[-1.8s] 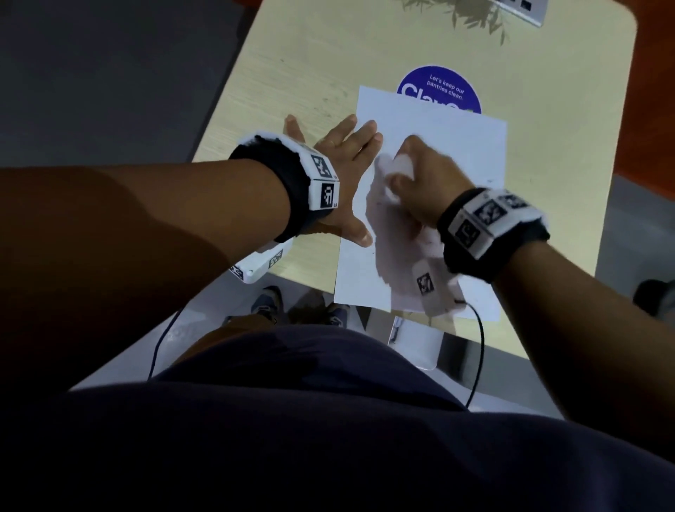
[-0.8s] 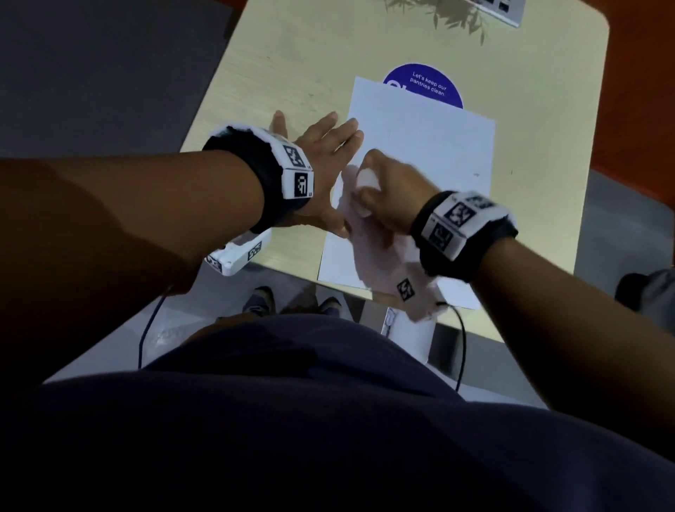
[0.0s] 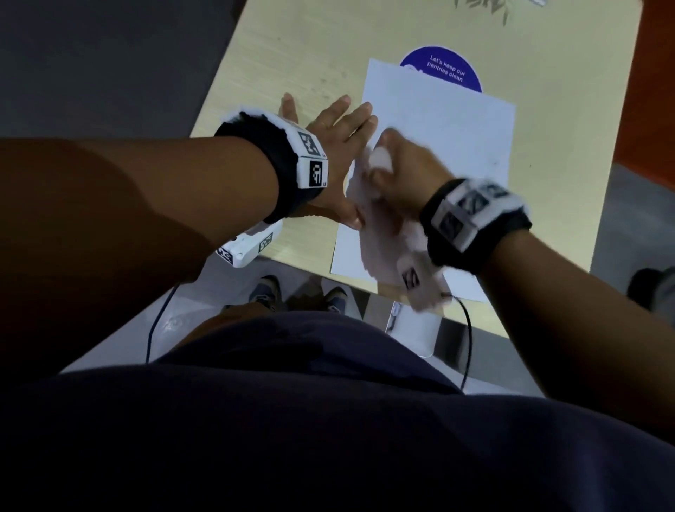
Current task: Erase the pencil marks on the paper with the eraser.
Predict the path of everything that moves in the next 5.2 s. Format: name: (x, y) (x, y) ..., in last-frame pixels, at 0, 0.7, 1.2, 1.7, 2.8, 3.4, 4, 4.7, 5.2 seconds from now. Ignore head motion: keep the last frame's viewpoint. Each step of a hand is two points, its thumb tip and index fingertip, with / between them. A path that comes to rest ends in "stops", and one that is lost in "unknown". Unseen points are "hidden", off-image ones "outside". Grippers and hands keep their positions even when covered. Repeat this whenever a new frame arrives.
white eraser: (380, 164) (384, 180) (372, 176) (398, 150) (449, 157) (450, 160) (448, 158) (425, 184) (446, 156)
white sheet of paper: (429, 182) (429, 182) (429, 182) (429, 182) (452, 162) (455, 156) (455, 156) (455, 156) (450, 163)
left hand: (361, 222)/(368, 117) (365, 222)/(369, 117) (362, 220)/(369, 116) (368, 223)/(371, 116) (393, 213)/(394, 145) (414, 228)/(428, 138) (414, 226)/(426, 136) (410, 227)/(422, 130) (399, 193)/(390, 93)
right hand: (373, 167)/(376, 156) (380, 179)/(385, 170) (367, 174)/(368, 162) (390, 153)/(396, 146) (445, 161)/(448, 154) (444, 163)/(449, 153) (443, 163)/(447, 151) (426, 184)/(432, 180) (440, 160)/(446, 147)

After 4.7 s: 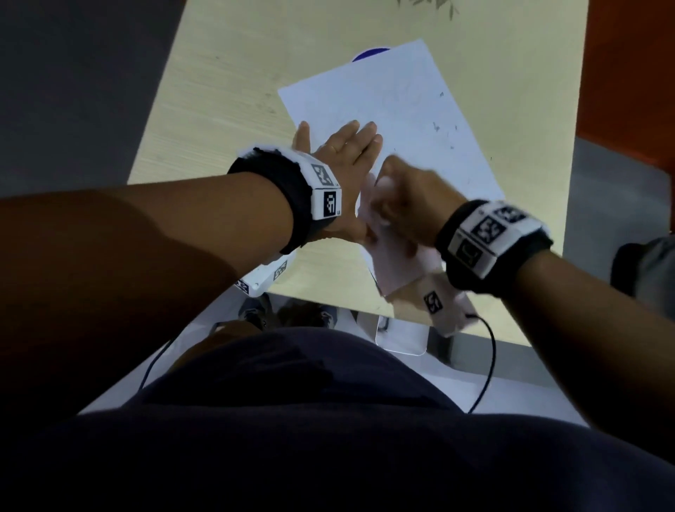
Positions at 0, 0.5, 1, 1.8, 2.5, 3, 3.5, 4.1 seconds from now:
white eraser: (382, 190) (401, 159) (371, 140) (376, 95) (381, 132) (381, 86) (382, 128) (381, 92)
left hand: (374, 234)/(375, 134) (359, 201)/(339, 100) (359, 203)/(335, 100) (359, 204)/(345, 102) (359, 203)/(343, 102) (360, 205)/(344, 103) (358, 203)/(343, 101) (349, 181)/(331, 96)
right hand: (383, 190)/(388, 185) (395, 164)/(400, 150) (368, 144)/(371, 134) (368, 105)/(372, 96) (374, 136)/(379, 125) (373, 99)/(376, 91) (374, 131)/(378, 124) (374, 100)/(376, 89)

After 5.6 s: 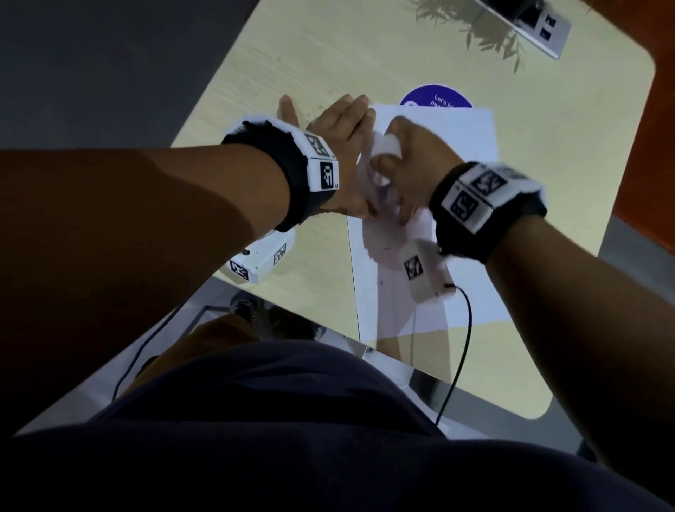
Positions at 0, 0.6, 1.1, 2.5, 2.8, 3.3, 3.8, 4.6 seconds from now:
white eraser: (385, 151) (382, 150) (405, 114) (394, 175) (398, 172) (421, 126) (410, 164) (448, 171)
white sheet of paper: (429, 215) (429, 215) (429, 215) (429, 215) (429, 215) (429, 215) (429, 215) (469, 198)
left hand: (372, 207)/(366, 108) (367, 206)/(367, 110) (375, 208)/(368, 110) (375, 210)/(366, 108) (373, 209)/(366, 108) (376, 210)/(369, 108) (375, 212)/(368, 110) (384, 297)/(378, 244)
right hand: (382, 153)/(385, 147) (378, 154)/(382, 147) (393, 125)/(401, 122) (393, 175)/(394, 170) (395, 174)/(398, 166) (413, 131)/(414, 123) (405, 165)/(406, 160) (441, 176)/(441, 166)

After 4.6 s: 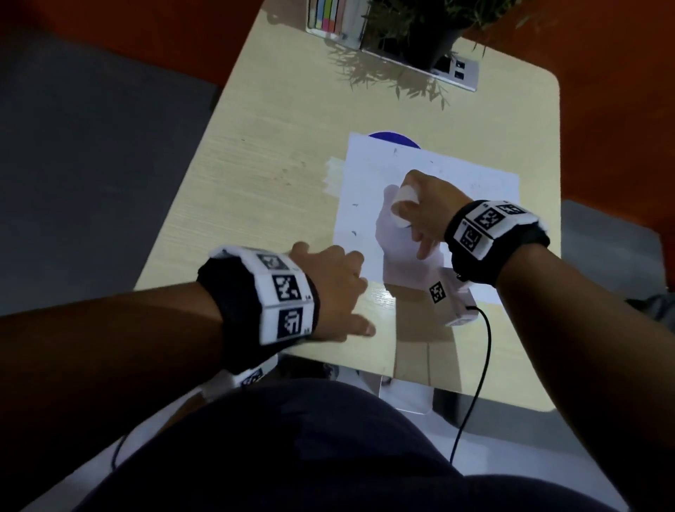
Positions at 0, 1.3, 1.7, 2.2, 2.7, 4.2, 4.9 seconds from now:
white eraser: (405, 198) (381, 196) (381, 223) (398, 195) (402, 288) (393, 218) (391, 184)
white sheet of paper: (424, 219) (424, 220) (424, 220) (424, 220) (435, 264) (433, 258) (433, 258)
left hand: (374, 321)/(359, 274) (359, 250)/(369, 172) (357, 251)/(367, 173) (360, 252)/(369, 173) (378, 277)/(385, 201) (373, 282)/(373, 187) (375, 282)/(370, 182)
right hand: (400, 204)/(398, 196) (375, 200)/(380, 191) (378, 217)/(383, 219) (392, 200)/(396, 193) (399, 289)/(405, 279) (388, 218)/(392, 212) (382, 189)/(388, 183)

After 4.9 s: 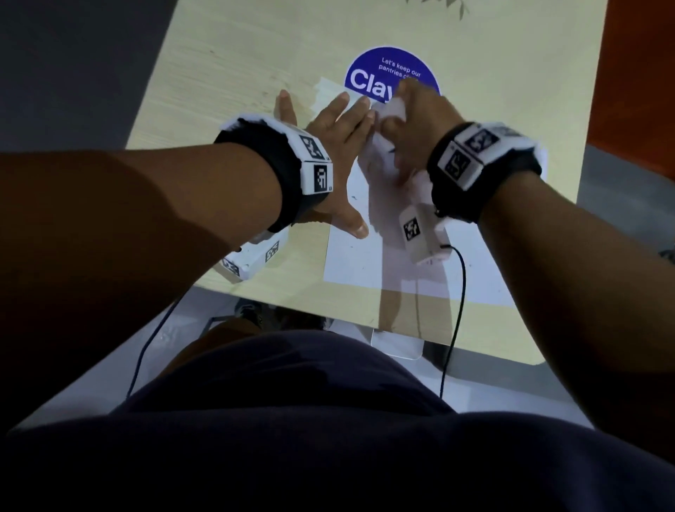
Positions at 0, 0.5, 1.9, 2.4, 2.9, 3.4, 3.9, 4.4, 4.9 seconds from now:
white eraser: (391, 114) (383, 148) (404, 123) (395, 167) (404, 125) (403, 177) (416, 141) (411, 170) (412, 183)
left hand: (368, 230)/(368, 111) (365, 228)/(367, 112) (376, 210)/(375, 114) (377, 213)/(375, 115) (375, 213)/(378, 118) (372, 214)/(379, 119) (377, 214)/(385, 121) (375, 216)/(387, 122) (386, 219)/(397, 123)
right hand: (380, 120)/(388, 112) (379, 144)/(384, 140) (399, 129)/(405, 119) (393, 165)/(398, 162) (400, 133)/(406, 122) (400, 172)/(405, 168) (408, 149)/(416, 137) (409, 170)/(413, 169) (413, 178)/(418, 178)

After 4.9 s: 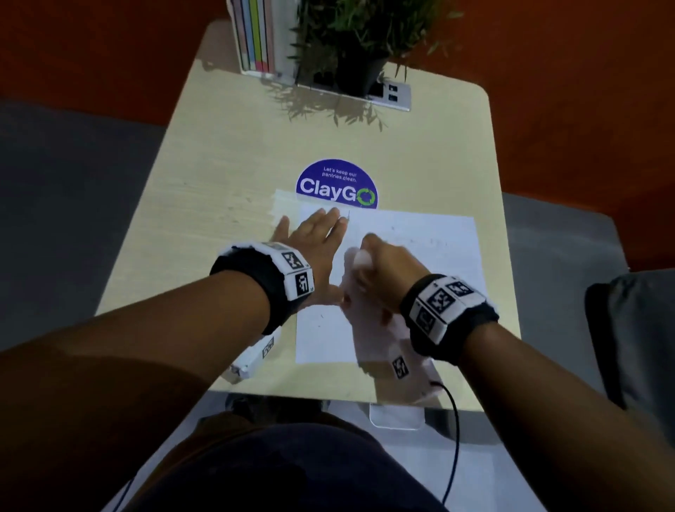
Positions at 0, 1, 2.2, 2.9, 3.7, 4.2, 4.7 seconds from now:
white eraser: (362, 262) (368, 251) (367, 247) (369, 241) (372, 232) (374, 228) (374, 256)
white sheet of paper: (390, 283) (390, 283) (390, 283) (390, 283) (390, 283) (390, 283) (385, 305)
right hand: (362, 257)/(366, 257) (364, 248)/(371, 250) (367, 247)/(371, 247) (362, 242)/(369, 241) (367, 237)/(371, 230) (370, 233)/(375, 220) (374, 262)/(376, 249)

